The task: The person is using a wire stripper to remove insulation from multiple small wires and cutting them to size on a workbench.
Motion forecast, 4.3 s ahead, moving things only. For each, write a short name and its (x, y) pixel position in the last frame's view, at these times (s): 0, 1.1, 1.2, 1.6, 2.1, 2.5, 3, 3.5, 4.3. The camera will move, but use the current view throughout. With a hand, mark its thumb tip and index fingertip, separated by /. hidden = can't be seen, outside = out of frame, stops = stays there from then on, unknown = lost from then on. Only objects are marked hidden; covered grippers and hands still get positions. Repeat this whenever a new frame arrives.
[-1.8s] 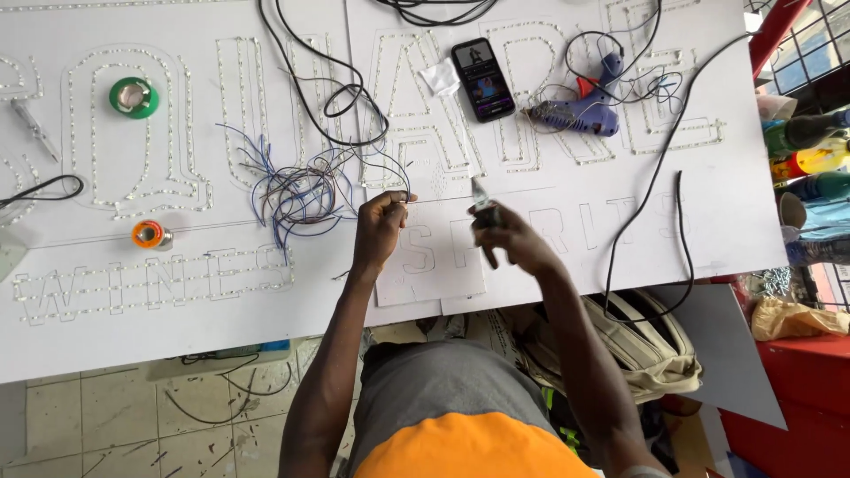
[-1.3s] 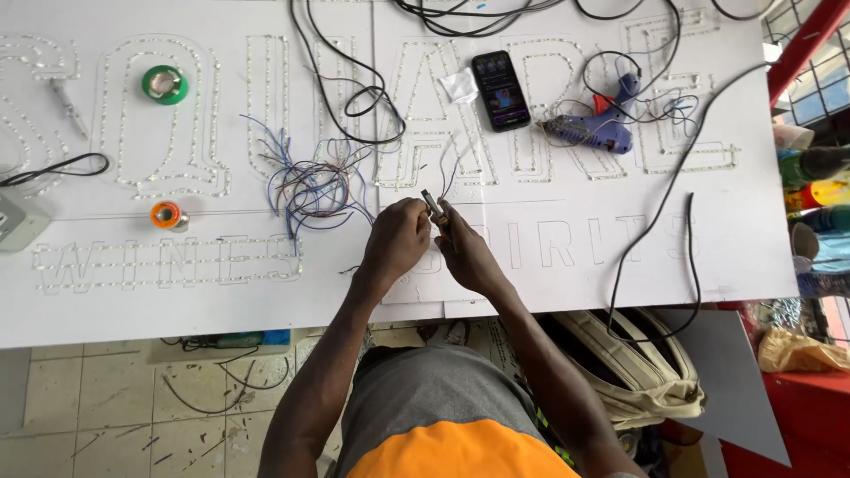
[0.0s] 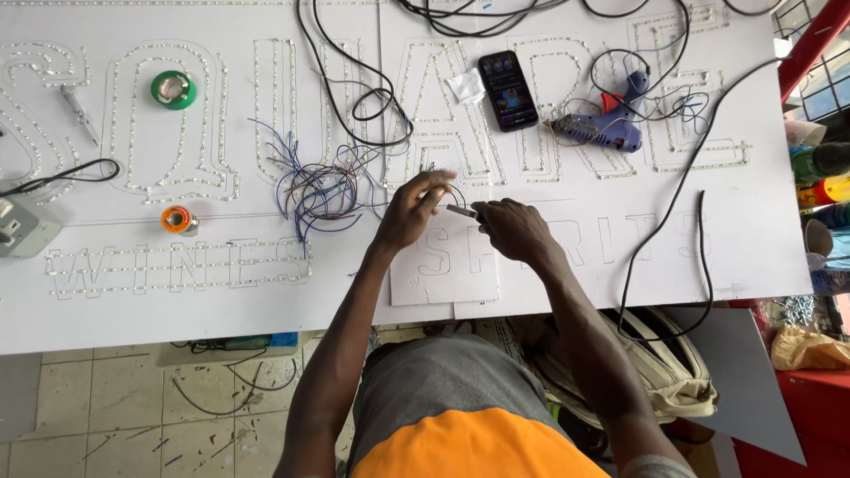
orange and black pliers: (475, 215) (465, 191) (458, 193) (515, 174) (518, 170) (415, 202) (406, 207) (430, 199) (465, 227)
left hand: (441, 189)/(455, 181) (425, 206)/(438, 185) (420, 212)/(431, 179) (399, 213)/(407, 222) (384, 201)/(395, 200) (377, 185)/(384, 162) (397, 211)/(386, 148) (429, 202)/(424, 210) (453, 205)/(449, 213)
right hand: (485, 229)/(481, 219) (436, 204)/(444, 186) (427, 205)/(438, 184) (485, 172)/(503, 159) (504, 161)/(509, 149) (412, 232)/(404, 191) (413, 236)/(408, 206) (423, 209)/(425, 207) (473, 247)/(460, 216)

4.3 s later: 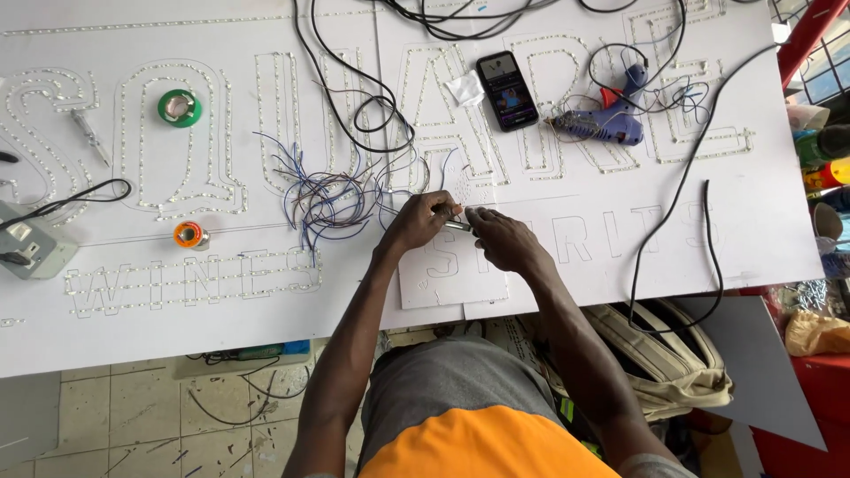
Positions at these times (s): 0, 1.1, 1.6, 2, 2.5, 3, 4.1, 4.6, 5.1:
orange and black pliers: (471, 227) (535, 167) (525, 162) (448, 192) (427, 191) (433, 198) (473, 229) (403, 178) (390, 199)
long black cable: (373, 112) (352, 119) (353, 121) (355, 119) (355, 119) (351, 121) (352, 121) (348, 130) (353, 123)
left hand: (459, 206)/(455, 214) (417, 198)/(417, 210) (404, 185)/(412, 195) (391, 164)/(400, 154) (412, 191)/(412, 154) (404, 195)/(404, 156) (334, 172)/(335, 160) (381, 218)/(389, 205) (355, 224)/(366, 209)
right hand: (480, 246)/(465, 216) (506, 169)/(521, 152) (514, 149)/(519, 140) (445, 212)/(439, 188) (430, 218)/(424, 182) (432, 216)/(429, 189) (479, 247)/(468, 220) (392, 196)/(389, 174) (386, 214)/(379, 191)

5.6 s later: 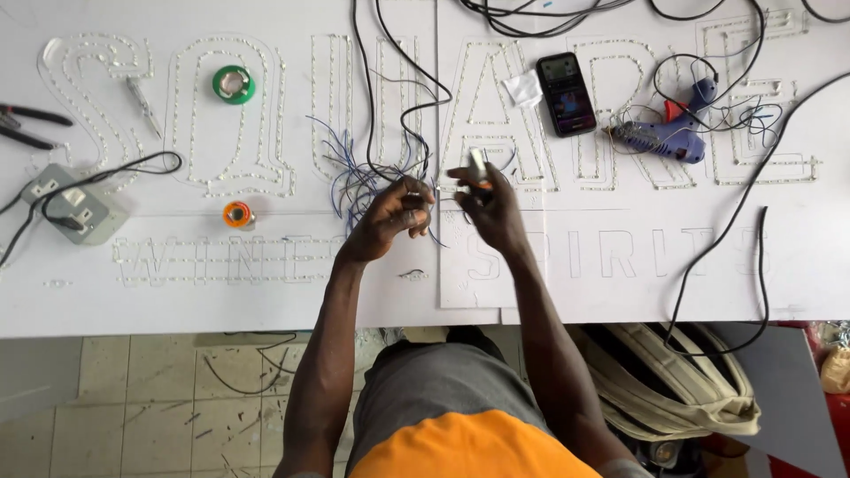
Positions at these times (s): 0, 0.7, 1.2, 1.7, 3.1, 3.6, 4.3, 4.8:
orange and black pliers: (479, 181) (429, 165) (452, 106) (531, 79) (470, 97) (469, 115) (455, 64) (439, 80)
long black cable: (417, 112) (433, 109) (413, 70) (458, 44) (434, 40) (425, 39) (396, 49) (397, 61)
left hand: (422, 215)/(432, 202) (421, 211)/(429, 209) (391, 162)/(396, 157) (477, 115)/(484, 96) (453, 90)/(433, 104) (411, 70)/(397, 91) (338, 80)/(350, 101) (343, 90)/(354, 110)
right hand: (456, 198)/(463, 163) (419, 188)/(422, 157) (431, 123)/(435, 110) (520, 74)/(529, 55) (463, 127)/(472, 102) (470, 135)/(471, 127) (444, 90)/(452, 73) (442, 100)/(441, 91)

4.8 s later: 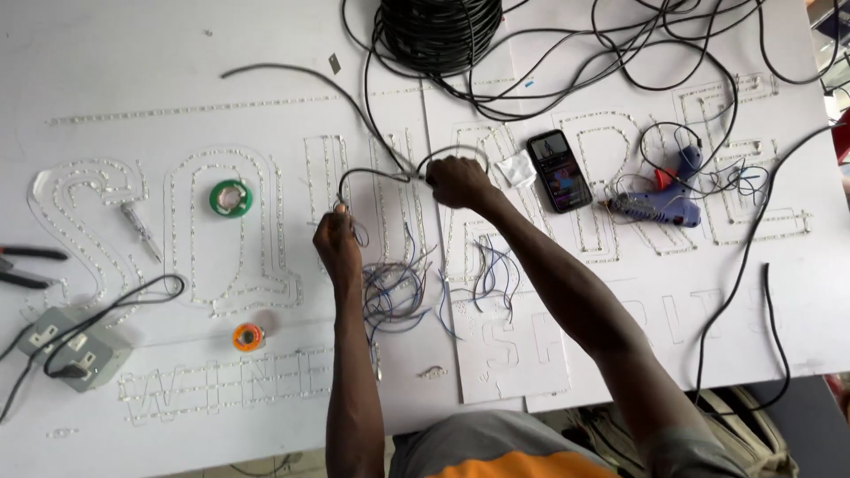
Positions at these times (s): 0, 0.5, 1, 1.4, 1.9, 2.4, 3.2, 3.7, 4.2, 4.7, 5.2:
orange and black pliers: (433, 177) (698, 112) (672, 217) (548, 255) (488, 263) (495, 288) (567, 307) (546, 292) (533, 299) (607, 279) (596, 271)
long black cable: (392, 170) (401, 158) (426, 165) (427, 179) (423, 206) (434, 221) (447, 233) (407, 211) (418, 211) (449, 242) (454, 238)
left hand: (342, 210)/(355, 226) (368, 204)/(380, 222) (414, 213)/(421, 228) (441, 241)/(443, 251) (429, 293)/(439, 284) (417, 270)/(420, 267) (485, 284)/(485, 277) (407, 271)/(408, 267) (439, 282)/(430, 282) (504, 302)/(509, 310) (480, 321)/(494, 325)
right hand: (437, 196)/(435, 186) (690, 84)/(672, 113) (647, 225)/(705, 199) (549, 250)/(544, 241) (474, 270)/(481, 242) (481, 291)/(488, 253) (561, 307)/(558, 276) (545, 279)/(546, 266) (527, 299)/(518, 273) (599, 274)/(596, 258) (589, 260)/(583, 248)

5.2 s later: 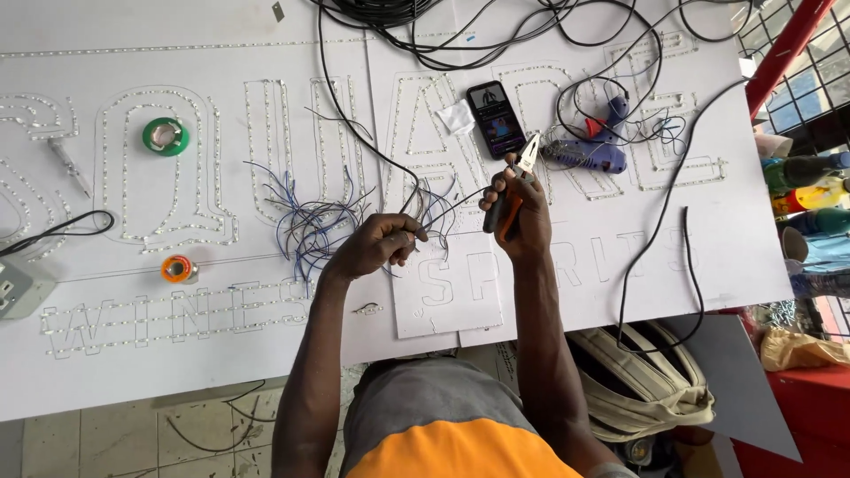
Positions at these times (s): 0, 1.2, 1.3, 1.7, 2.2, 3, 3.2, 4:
orange and black pliers: (515, 183) (395, 217) (397, 216) (389, 219) (392, 227) (389, 216) (339, 197) (491, 76)
long black cable: (379, 153) (354, 147) (351, 144) (354, 144) (344, 151) (242, 147) (231, 138) (430, 58)
left hand: (407, 236)/(422, 240) (368, 205)/(363, 174) (366, 209)/(359, 174) (374, 225)/(368, 176) (298, 191)/(292, 167) (212, 171)/(216, 158) (202, 184)/(203, 172) (247, 212)/(253, 203)
right hand: (507, 171)/(503, 161) (397, 241)/(390, 202) (398, 242)/(392, 205) (392, 251)/(389, 219) (400, 238)/(395, 221) (386, 240)/(384, 210) (314, 228)/(329, 187) (478, 61)/(489, 59)

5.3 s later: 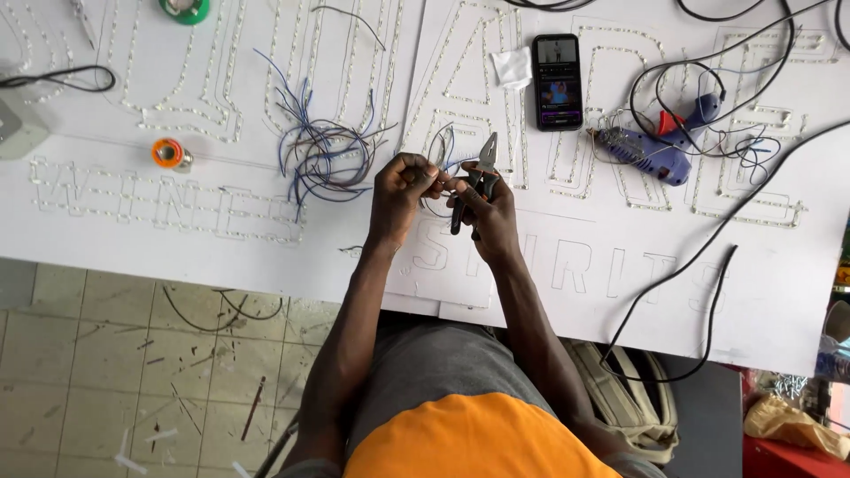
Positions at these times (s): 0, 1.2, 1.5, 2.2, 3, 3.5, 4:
orange and black pliers: (478, 179) (422, 202) (463, 210) (479, 212) (447, 240) (457, 236) (465, 208)
short thin wire piece: (444, 175) (359, 134) (376, 165) (452, 212) (433, 228) (434, 220) (424, 209)
left hand: (434, 166)/(430, 167) (330, 134)/(335, 131) (365, 155)/(372, 149) (451, 213)/(453, 212) (430, 243)/(434, 244) (437, 230)/(421, 228) (439, 208)/(450, 204)
right hand: (455, 184)/(463, 166) (393, 204)/(411, 186) (439, 209)/(467, 172) (444, 234)/(455, 193) (441, 217)/(452, 202) (449, 221)/(459, 217) (438, 224)/(440, 207)

